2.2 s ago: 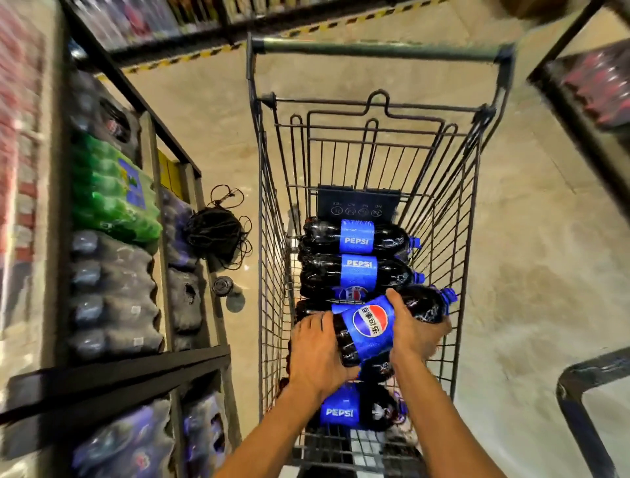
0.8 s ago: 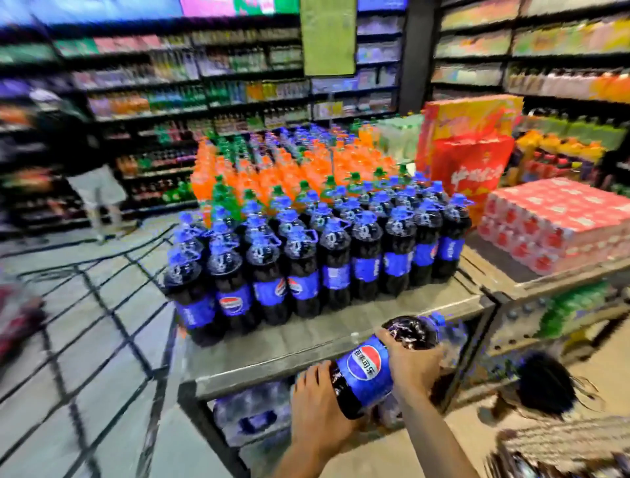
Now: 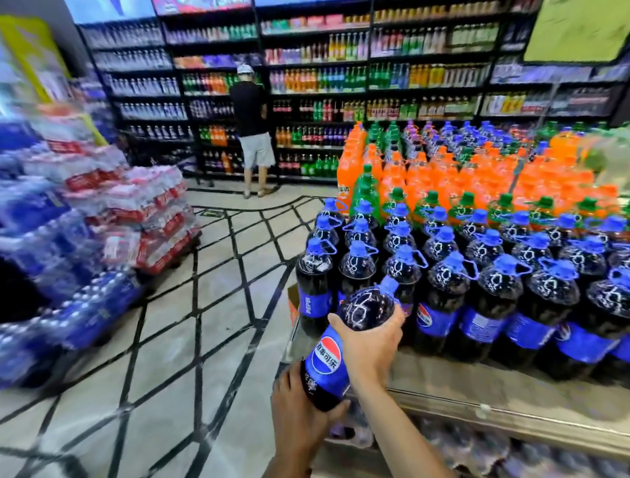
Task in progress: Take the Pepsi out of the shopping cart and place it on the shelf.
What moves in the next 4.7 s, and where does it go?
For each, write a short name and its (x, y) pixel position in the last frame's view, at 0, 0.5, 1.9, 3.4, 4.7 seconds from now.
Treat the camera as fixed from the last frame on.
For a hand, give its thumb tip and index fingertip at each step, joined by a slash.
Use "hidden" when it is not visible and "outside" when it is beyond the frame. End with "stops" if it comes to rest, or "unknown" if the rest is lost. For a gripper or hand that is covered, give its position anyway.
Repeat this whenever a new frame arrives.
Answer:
large Pepsi bottle: (345, 345) (318, 303) (309, 311) (308, 317) (308, 317)
left hand: (351, 407)/(306, 366) (326, 351)/(295, 321) (321, 350)/(299, 326) (307, 368)/(290, 348) outside
right hand: (329, 316)/(393, 303) (295, 290)/(352, 271) (276, 315)/(326, 283) (286, 319)/(344, 295) unknown

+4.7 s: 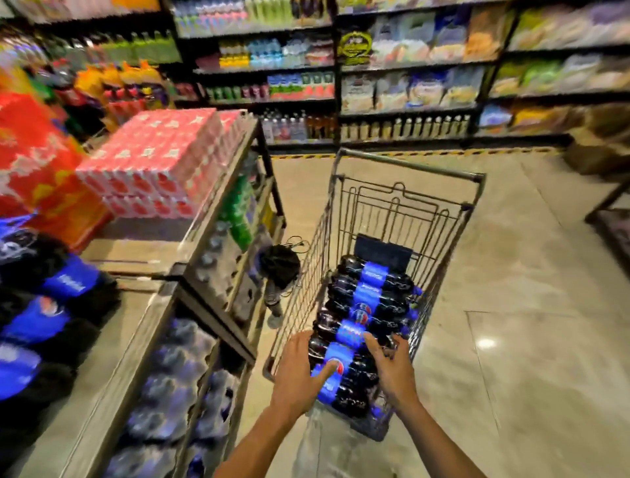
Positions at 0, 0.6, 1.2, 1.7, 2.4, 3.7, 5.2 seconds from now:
large Pepsi bottle: (367, 297) (367, 297) (367, 298) (367, 302) (365, 272) outside outside
left hand: (339, 360)/(313, 335) (365, 299)/(348, 277) (355, 308)/(355, 279) (358, 318)/(355, 291) (366, 299)/(337, 273) outside outside
right hand: (363, 333)/(384, 336) (387, 287)/(391, 303) (381, 286)/(395, 328) (382, 284)/(399, 316) (371, 237)/(407, 252) outside unknown

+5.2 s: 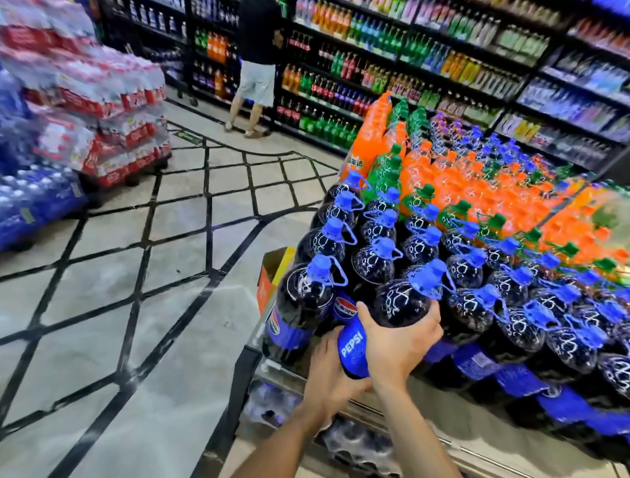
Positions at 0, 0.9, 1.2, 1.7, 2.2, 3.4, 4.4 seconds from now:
large Pepsi bottle: (385, 323) (358, 319) (360, 319) (355, 327) (352, 325) (371, 350) hidden
left hand: (381, 371)/(350, 330) (356, 351)/(328, 322) (355, 356)/(322, 326) (345, 377)/(312, 349) (349, 373)/(309, 351) outside/(408, 419) outside
right hand: (358, 305)/(430, 299) (332, 319)/(396, 297) (332, 320)/(395, 297) (329, 327)/(394, 303) (322, 324)/(388, 297) outside unknown

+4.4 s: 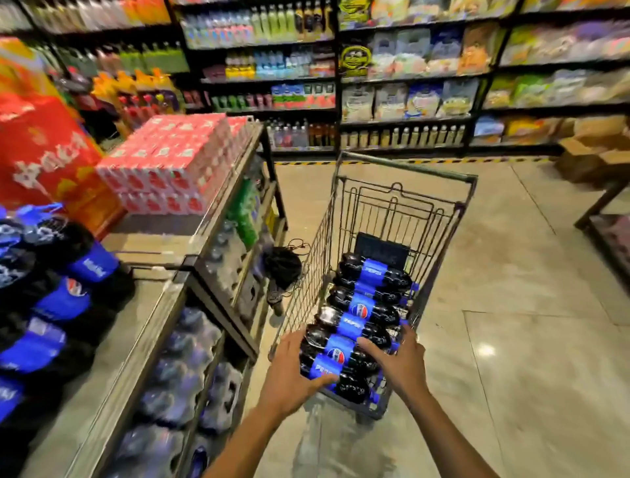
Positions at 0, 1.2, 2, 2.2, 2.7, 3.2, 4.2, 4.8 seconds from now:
large Pepsi bottle: (374, 273) (372, 259) (372, 271) (372, 273) (371, 271) (352, 264) (10, 429) outside
left hand: (340, 375)/(307, 325) (369, 272)/(369, 247) (364, 286)/(371, 263) (365, 287)/(368, 265) (371, 292)/(359, 272) (365, 295)/(332, 280) (60, 455)/(9, 472) outside
right hand: (356, 342)/(394, 323) (383, 257)/(405, 285) (387, 263)/(407, 288) (385, 262)/(404, 288) (374, 259)/(410, 266) (346, 240)/(393, 225) outside/(29, 323) outside

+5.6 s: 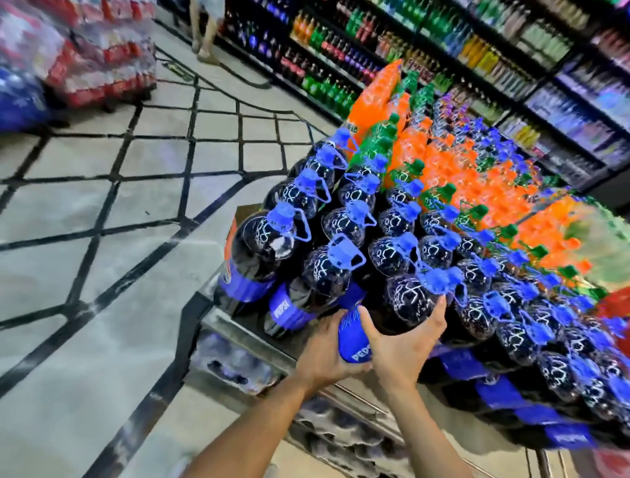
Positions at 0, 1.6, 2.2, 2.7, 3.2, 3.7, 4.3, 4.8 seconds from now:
large Pepsi bottle: (387, 317) (363, 313) (352, 319) stops
right hand: (360, 313)/(437, 298) (339, 327)/(404, 305) (422, 391)/(457, 367) outside outside outside outside outside

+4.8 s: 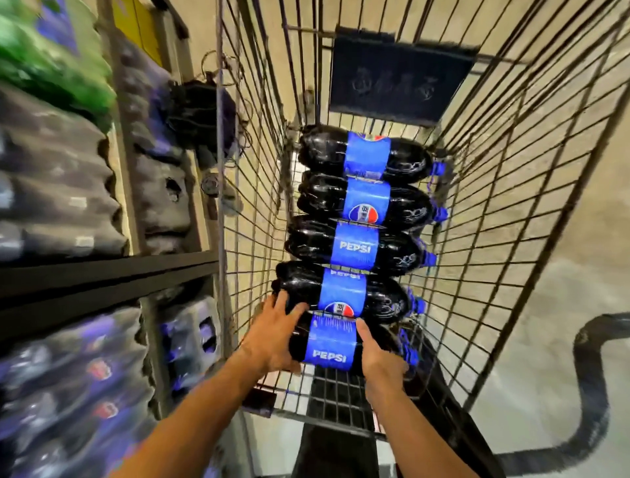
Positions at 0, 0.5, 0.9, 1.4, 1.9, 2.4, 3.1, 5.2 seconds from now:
large Pepsi bottle: (334, 343) (343, 360) (374, 352) hidden hidden hidden hidden hidden
left hand: (302, 367)/(304, 301) (319, 389)/(307, 328) (393, 442)/(300, 372) unknown
right hand: (360, 317)/(390, 366) (366, 319)/(406, 359) (361, 285)/(495, 246) unknown

